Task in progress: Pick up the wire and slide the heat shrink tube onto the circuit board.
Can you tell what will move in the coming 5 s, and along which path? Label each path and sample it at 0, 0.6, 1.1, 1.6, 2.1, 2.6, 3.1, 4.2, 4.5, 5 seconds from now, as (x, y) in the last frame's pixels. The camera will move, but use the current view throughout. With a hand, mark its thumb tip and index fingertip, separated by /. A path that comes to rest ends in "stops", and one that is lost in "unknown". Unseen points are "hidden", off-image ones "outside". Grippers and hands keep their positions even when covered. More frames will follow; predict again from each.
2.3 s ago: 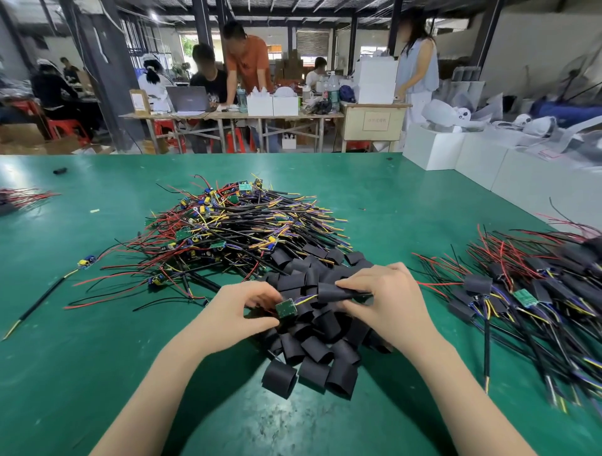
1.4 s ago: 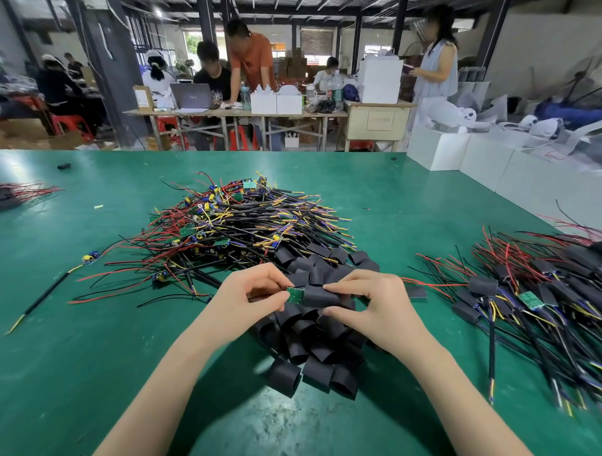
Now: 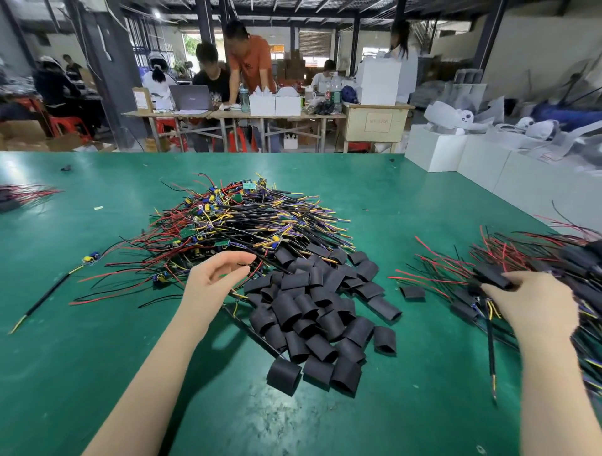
wire with circuit board: (491, 276) (465, 292) stops
black heat shrink tube: (491, 275) (460, 291) stops
wire with circuit board: (162, 278) (162, 278) (163, 279) (162, 280) (153, 298) (121, 309) (209, 267) (264, 307) (264, 307) (296, 284)
black heat shrink tube: (384, 308) (379, 307) (376, 306) (376, 304) (373, 292) (374, 285) (363, 278) (336, 292) (335, 292) (322, 288)
left hand: (247, 271)/(254, 259) (215, 284)/(219, 277) (214, 287)/(222, 281) (187, 282)/(183, 267) (207, 280)/(209, 271) (161, 272)/(167, 271) (242, 261)/(252, 255) (267, 332)/(265, 277) (256, 321)/(259, 304) (288, 292)/(295, 282)
right hand: (483, 287)/(503, 279) (359, 293)/(363, 287) (370, 309)/(387, 307) (371, 310)/(381, 299) (364, 296)/(379, 285) (366, 293)/(377, 275) (360, 290)/(364, 270) (335, 309)/(335, 286) (334, 307)/(336, 286) (321, 300)/(321, 275)

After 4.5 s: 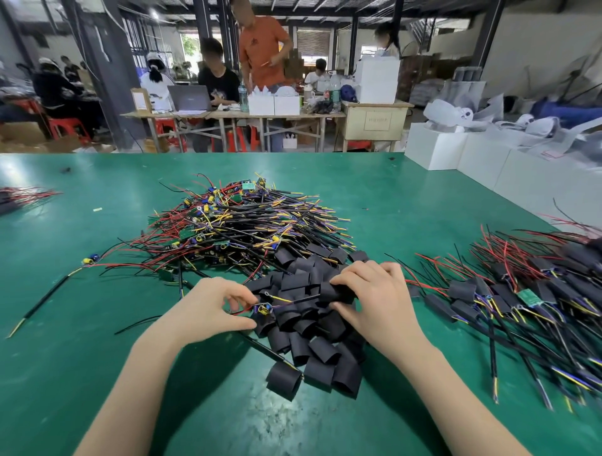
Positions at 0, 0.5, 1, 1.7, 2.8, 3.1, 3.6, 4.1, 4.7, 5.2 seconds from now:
wire with circuit board: (263, 308) (296, 285) (297, 296) (305, 295) (317, 302) (380, 262) hidden hidden hidden hidden
black heat shrink tube: (336, 292) (322, 288) (321, 296) (322, 298) (320, 302) (382, 263) hidden hidden hidden hidden
wire with circuit board: hidden hidden hidden hidden hidden hidden hidden (212, 243) (199, 233) (249, 305)
left hand: (256, 323)/(259, 305) (288, 293)/(295, 283) (291, 300)/(297, 296) (295, 296)/(297, 290) (297, 298)/(302, 296) (286, 283)/(293, 274) (260, 272)/(267, 262) (224, 256)/(235, 234) (213, 215)/(217, 204) (277, 296)/(293, 287)
right hand: (334, 308)/(336, 286) (322, 300)/(321, 276) (322, 305)/(318, 284) (323, 311)/(319, 288) (318, 312)/(312, 294) (376, 272)/(377, 257) (402, 279)/(411, 266) (364, 355)/(359, 332) (358, 338)/(366, 316) (355, 343)/(345, 311)

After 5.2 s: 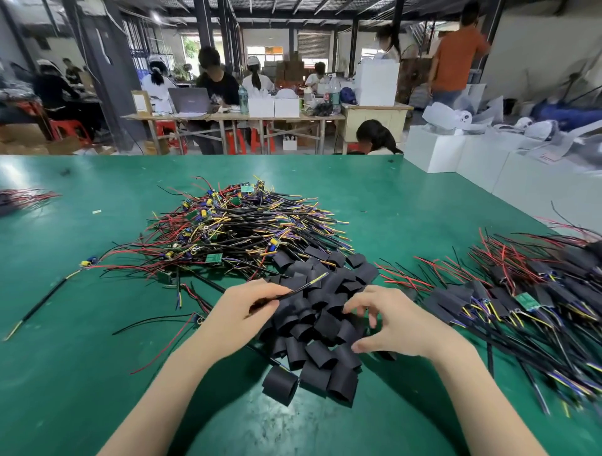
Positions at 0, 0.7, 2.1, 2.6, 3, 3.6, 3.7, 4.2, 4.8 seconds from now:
wire with circuit board: (246, 308) (245, 307) (251, 306) (251, 306) (250, 305) (250, 307) (251, 307) (252, 308) (274, 314)
black heat shrink tube: hidden hidden (349, 292) (364, 299) (359, 304) (361, 307) (363, 305) (358, 292) (320, 309)
left hand: (275, 299)/(291, 290) (269, 296)/(285, 289) (277, 298)/(291, 294) (275, 299)/(287, 299) (278, 299)/(288, 298) (284, 302)/(288, 300) (284, 303)/(289, 301) (286, 300)/(290, 303) (295, 314)/(310, 290)
right hand: (353, 347)/(343, 315) (356, 341)/(354, 315) (350, 297)/(350, 303) (355, 317)/(349, 288) (352, 313)/(365, 305) (359, 320)/(379, 315) (359, 324)/(368, 307) (356, 307)/(358, 289) (330, 321)/(324, 303)

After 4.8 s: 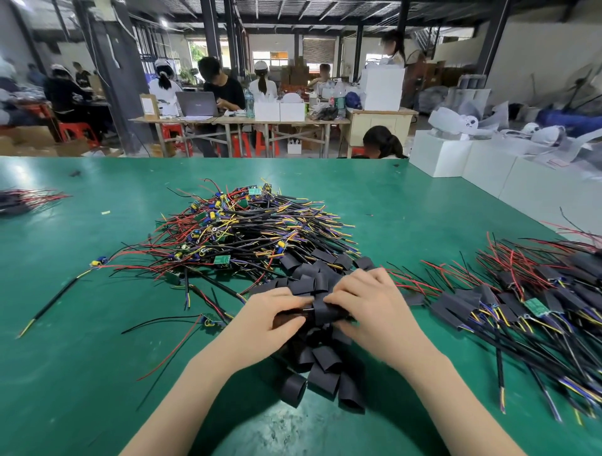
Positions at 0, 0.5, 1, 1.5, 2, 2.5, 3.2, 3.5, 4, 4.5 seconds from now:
wire with circuit board: (282, 315) (260, 323) (301, 297) (310, 304) (311, 305) (320, 308) hidden hidden hidden hidden
wire with circuit board: hidden hidden hidden hidden hidden hidden hidden hidden (203, 270) (218, 259)
black heat shrink tube: (414, 299) (414, 299) (414, 299) (414, 299) (414, 299) (414, 299) (414, 299) (408, 306) (406, 309) (410, 296)
left hand: (303, 316)/(318, 292) (260, 336)/(260, 322) (294, 302)/(299, 292) (296, 306)/(308, 294) (300, 308)/(308, 285) (303, 311)/(309, 289) (264, 287)/(276, 280) (230, 288)/(229, 260) (227, 286)/(224, 265) (230, 262)/(236, 253)
right hand: (338, 323)/(332, 305) (341, 325)/(334, 307) (319, 319)/(325, 295) (319, 331)/(324, 312) (318, 323)/(320, 300) (322, 323)/(324, 299) (431, 287)/(430, 273) (416, 306)/(415, 313) (415, 316)/(401, 305) (413, 304)/(420, 304)

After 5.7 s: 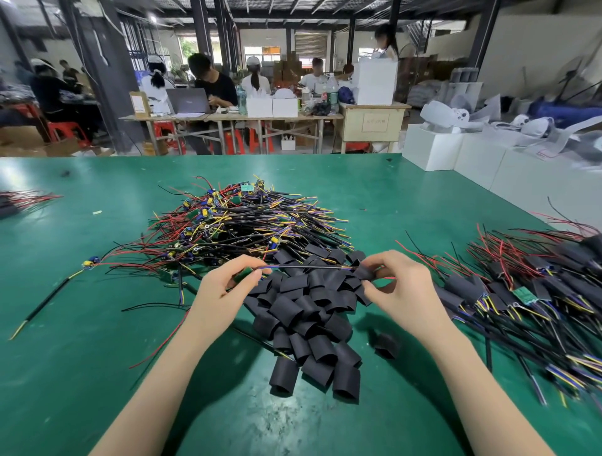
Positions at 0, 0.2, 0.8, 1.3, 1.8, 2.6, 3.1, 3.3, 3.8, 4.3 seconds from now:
wire with circuit board: (252, 270) (254, 275) (260, 284) (287, 286) (296, 296) (299, 308) (302, 302) (302, 308) (300, 305) (299, 303)
black heat shrink tube: (364, 273) (357, 280) (358, 288) (323, 292) (316, 296) (318, 306) stops
left hand: (259, 272)/(272, 271) (261, 278)/(275, 276) (270, 286)/(288, 281) (288, 293)/(300, 256) (297, 307)/(302, 280) (299, 316)/(306, 288) (305, 310)/(304, 284) (301, 314)/(306, 286) (302, 313)/(304, 286) (301, 313)/(299, 286)
right hand: (369, 285)/(363, 270) (362, 296)/(357, 278) (367, 299)/(359, 286) (328, 303)/(322, 283) (323, 306)/(315, 288) (316, 318)/(310, 297) (317, 320)/(311, 297) (311, 325)/(313, 304) (314, 318)/(316, 308) (316, 319)/(311, 301)

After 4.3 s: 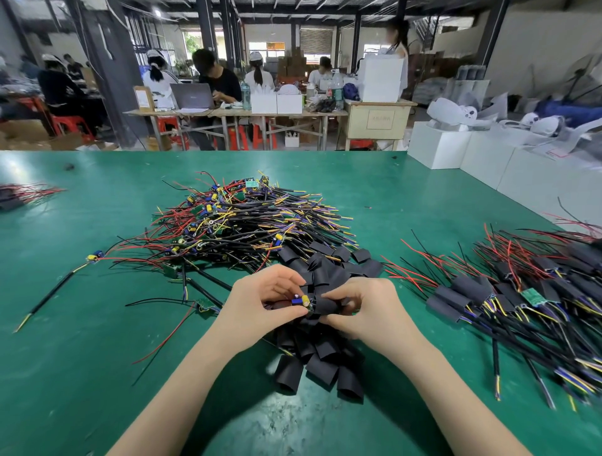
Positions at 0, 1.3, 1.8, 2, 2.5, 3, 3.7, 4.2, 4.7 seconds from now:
left hand: (306, 310)/(304, 283) (302, 311)/(307, 284) (299, 305)/(300, 279) (300, 308)/(303, 281) (304, 309)/(305, 284) (309, 310)/(307, 287) (306, 312)/(310, 287) (311, 315)/(312, 288) (299, 309)/(299, 295)

